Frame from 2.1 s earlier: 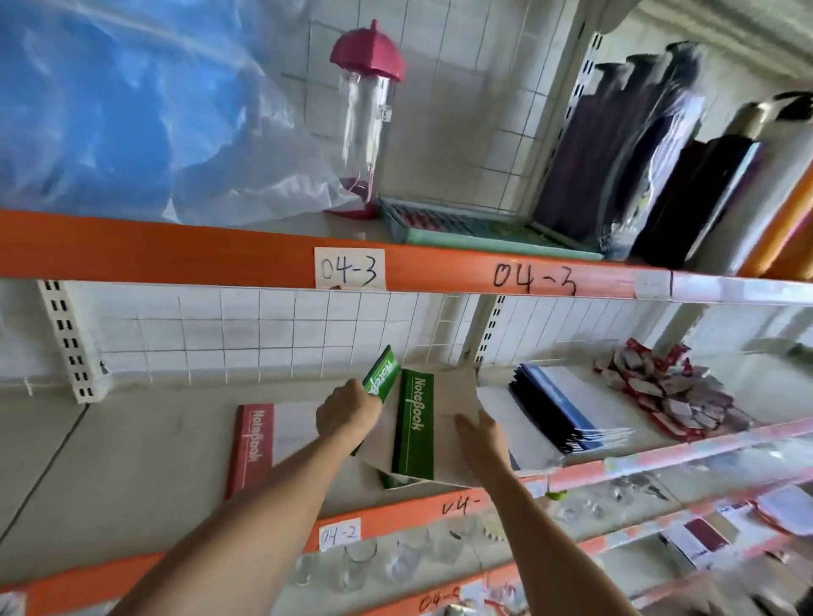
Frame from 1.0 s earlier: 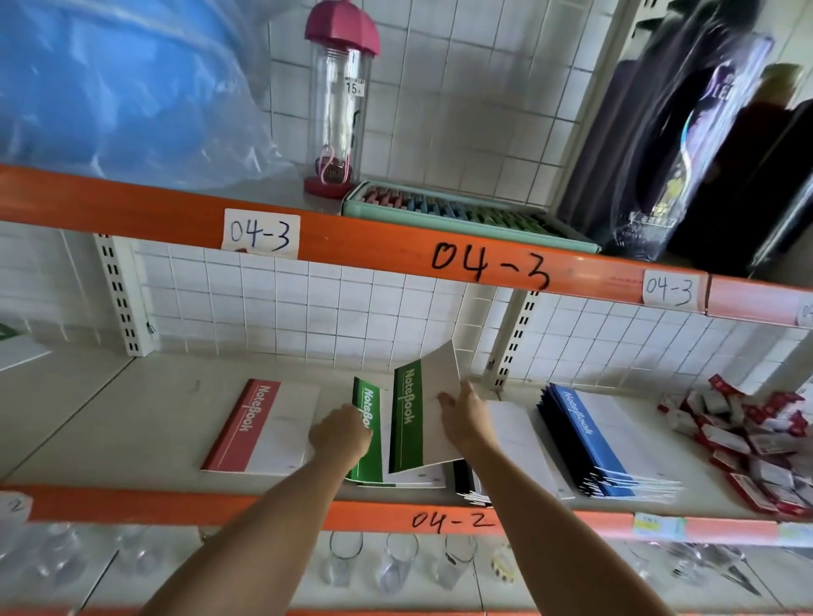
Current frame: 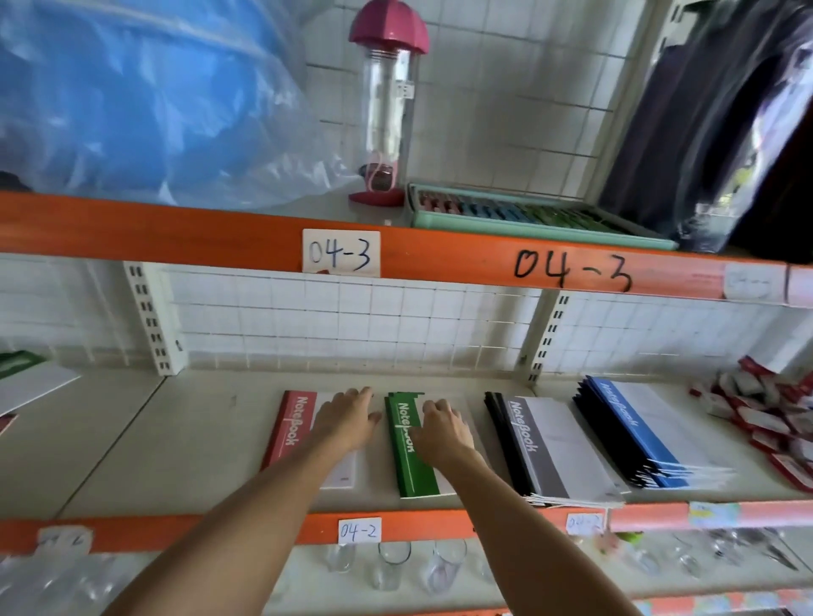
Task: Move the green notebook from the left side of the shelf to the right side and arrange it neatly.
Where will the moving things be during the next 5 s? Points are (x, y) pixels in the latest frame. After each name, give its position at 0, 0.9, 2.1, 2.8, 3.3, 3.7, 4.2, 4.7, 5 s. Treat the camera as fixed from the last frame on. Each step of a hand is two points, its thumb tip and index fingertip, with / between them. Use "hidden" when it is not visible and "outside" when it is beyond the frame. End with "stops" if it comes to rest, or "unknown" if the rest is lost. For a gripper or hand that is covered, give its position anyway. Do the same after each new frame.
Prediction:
green and white notebook: hidden hidden (13, 393) (33, 399) (75, 389) (203, 365) (344, 397) (352, 403) (382, 394)
green and white notebook: hidden outside (10, 423) (35, 432) (90, 413) (214, 401) (402, 426) (423, 442) (429, 452)
left hand: (379, 412)/(368, 394) outside outside outside outside (120, 392)/(124, 361) (307, 406)/(304, 396) (315, 408)/(310, 395) (347, 399)/(339, 394)
right hand: (417, 427)/(426, 412) (26, 447)/(60, 420) (13, 452)/(77, 429) (16, 438)/(90, 434) (104, 413)/(122, 405) (226, 402)/(248, 407) (420, 439)/(438, 416) (462, 443)/(462, 420) (463, 448)/(460, 434)

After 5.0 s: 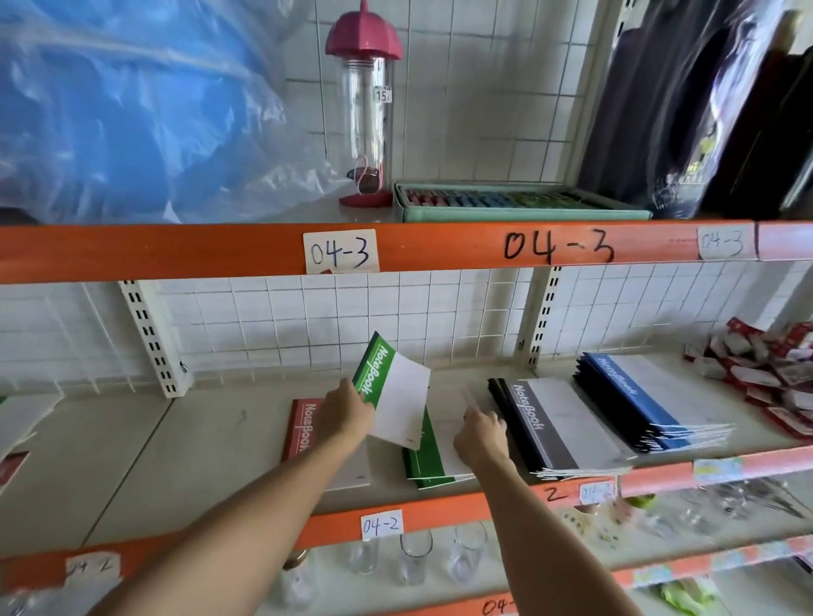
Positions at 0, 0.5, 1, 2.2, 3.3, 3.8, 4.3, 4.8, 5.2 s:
green and white notebook: (391, 391) (440, 430) (459, 425) (459, 425) (459, 425) (459, 425) (459, 425) hidden hidden
green and white notebook: hidden hidden hidden (37, 439) (68, 435) (54, 423) (238, 401) (363, 412) (365, 406)
green and white notebook: outside outside outside (81, 455) (85, 454) (69, 447) (255, 420) (410, 428) (432, 427)
left hand: (358, 398)/(350, 394) (418, 435)/(402, 438) (254, 440)/(249, 410) outside outside outside (126, 406)/(136, 391) (302, 408)/(305, 392) (327, 402)/(321, 394)
right hand: (475, 434)/(471, 422) (458, 449)/(457, 431) (301, 439)/(319, 405) (7, 500)/(50, 481) (35, 478)/(73, 460) (38, 471)/(52, 450) (256, 445)/(266, 423) (426, 445)/(433, 426) (464, 429)/(465, 414)

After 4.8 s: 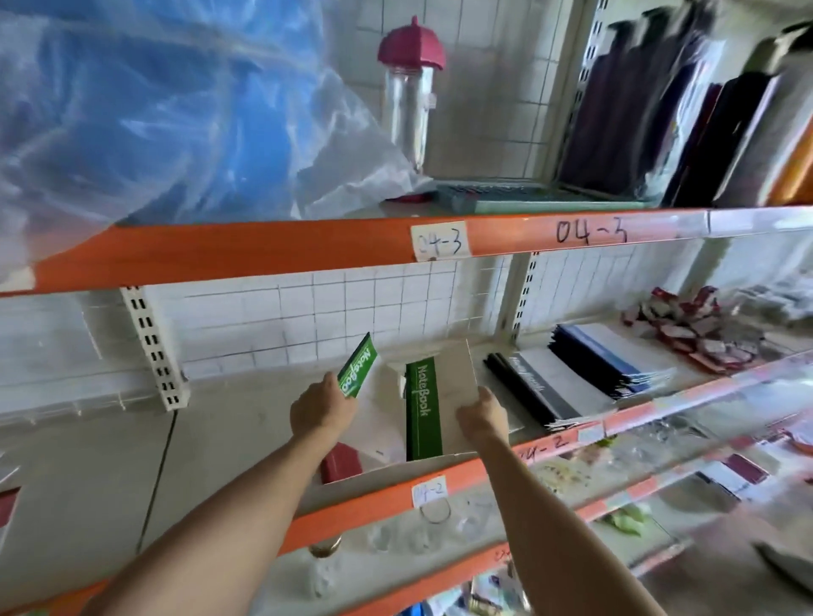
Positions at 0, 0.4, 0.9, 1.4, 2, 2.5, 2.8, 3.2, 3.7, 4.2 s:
green and white notebook: (372, 400) (372, 395) (384, 389) (436, 404) (461, 395) stops
green and white notebook: (440, 404) (454, 401) (456, 412) hidden hidden hidden hidden hidden hidden hidden
green and white notebook: outside outside outside outside outside outside outside outside (100, 481) (90, 488)
left hand: (341, 398)/(338, 383) (360, 390)/(351, 384) (368, 387)/(362, 379) (429, 404)/(419, 404) (375, 411)/(359, 381) (67, 500)/(46, 472) outside outside outside outside
right hand: (464, 414)/(463, 398) (486, 397)/(482, 386) (484, 395)/(478, 372) (483, 402)/(476, 386) (397, 413)/(405, 384) (136, 492)/(156, 445) outside outside (33, 528)/(91, 494) outside/(130, 496)

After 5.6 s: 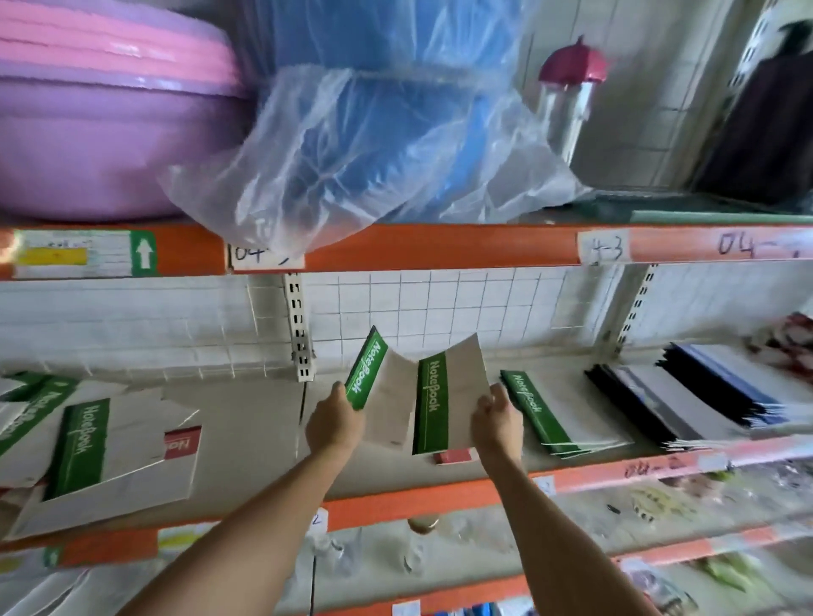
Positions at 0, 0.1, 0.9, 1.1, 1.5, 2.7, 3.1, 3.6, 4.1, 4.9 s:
green and white notebook: (381, 391) (405, 388) (495, 383) (503, 385) (543, 406) (559, 403) stops
green and white notebook: (451, 396) (473, 394) (571, 416) (571, 416) hidden hidden hidden hidden hidden hidden
green and white notebook: (108, 442) (108, 442) (108, 442) (108, 442) (108, 442) (108, 442) (133, 430) (213, 423) (199, 427) (189, 431)
red and white notebook: (121, 493) (121, 493) (121, 493) (121, 493) (121, 493) (121, 493) (121, 493) (250, 439) (263, 443) (260, 430)
left hand: (348, 410)/(344, 397) (375, 408)/(371, 397) (479, 399)/(474, 388) (490, 399)/(484, 389) (542, 413)/(522, 416) (249, 448)/(235, 419) (135, 479)/(117, 462) (199, 458)/(185, 448) (192, 459)/(161, 452) (205, 457)/(140, 438)
right hand: (489, 409)/(484, 403) (512, 406)/(505, 399) (594, 411)/(598, 392) (595, 410)/(597, 387) (592, 415)/(590, 401) (286, 460)/(303, 421) (152, 501)/(163, 478) (224, 456)/(281, 436) (272, 455)/(283, 442) (247, 454)/(309, 447)

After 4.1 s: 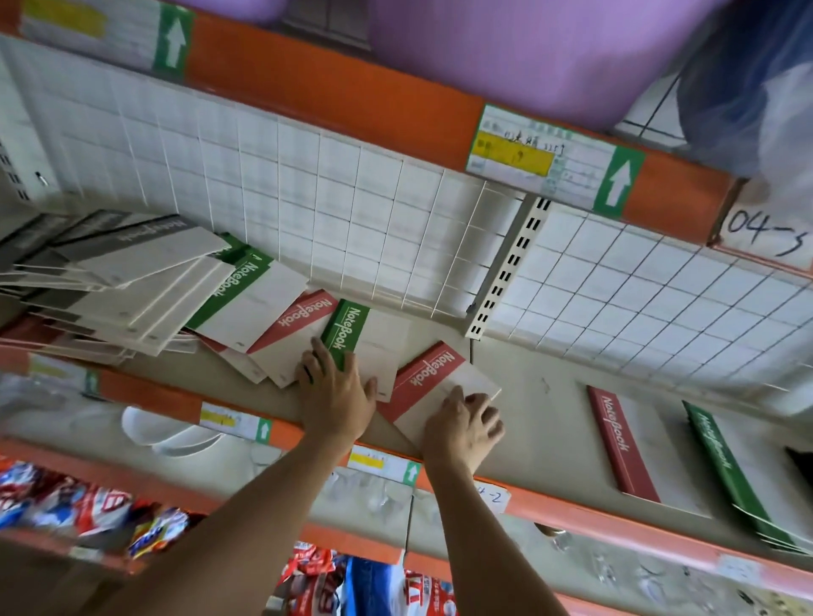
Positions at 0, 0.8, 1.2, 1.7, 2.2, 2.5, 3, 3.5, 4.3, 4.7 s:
green and white notebook: (362, 345) (364, 350) (380, 347) (435, 368) (537, 371) (575, 380) (592, 394) (679, 406) (720, 445) (720, 445)
red and white notebook: (434, 391) (438, 378) (443, 383) (473, 398) (610, 435) (662, 442) (645, 455) stops
left hand: (371, 382)/(342, 362) (387, 386)/(332, 343) (381, 390)/(340, 357) (386, 394)/(393, 354) (521, 394)/(508, 377) (570, 396)/(555, 381) (603, 412)/(588, 400) (719, 426)/(691, 402) (757, 451)/(729, 414) (709, 438)/(684, 401)
right hand: (448, 409)/(454, 397) (424, 398)/(483, 415) (424, 399)/(475, 409) (493, 430)/(495, 418) (645, 475)/(657, 458) (711, 468)/(719, 458) (694, 466)/(689, 450) (758, 452)/(765, 442) (805, 496)/(796, 479) (734, 460)/(736, 442)

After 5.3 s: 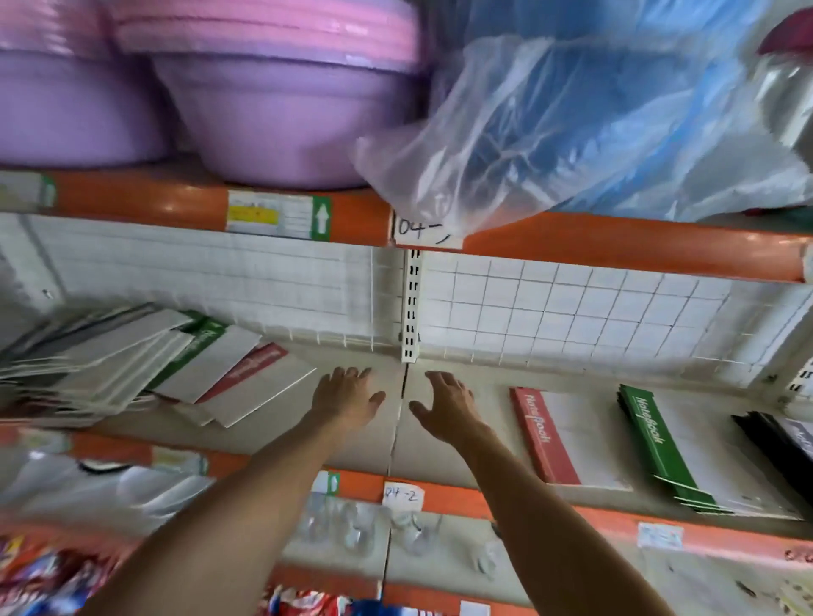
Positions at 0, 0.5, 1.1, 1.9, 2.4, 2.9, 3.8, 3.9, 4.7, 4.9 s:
green and white notebook: (206, 361) (206, 361) (224, 380) (244, 390) (246, 384) (249, 382) (423, 377) (446, 378) (486, 387) (491, 388)
red and white notebook: (257, 382) (257, 382) (307, 387) (305, 396) (297, 402) (287, 387) (472, 406) (500, 407) (564, 442) (564, 442)
left hand: (383, 393)/(370, 375) (218, 400)/(210, 382) (215, 425)/(213, 423) (235, 406)/(210, 397) (229, 417)/(202, 388) (205, 419)/(205, 393) (390, 390)/(390, 367) (414, 392)/(413, 370) (464, 396)/(459, 373) (469, 400)/(464, 378)
right hand: (411, 403)/(429, 372) (224, 420)/(253, 389) (277, 417)/(299, 404) (266, 410)/(332, 403) (266, 412)/(328, 414) (297, 407)/(303, 405) (488, 443)/(497, 425) (520, 445)/(523, 428) (612, 451)/(607, 442) (612, 457)/(604, 439)

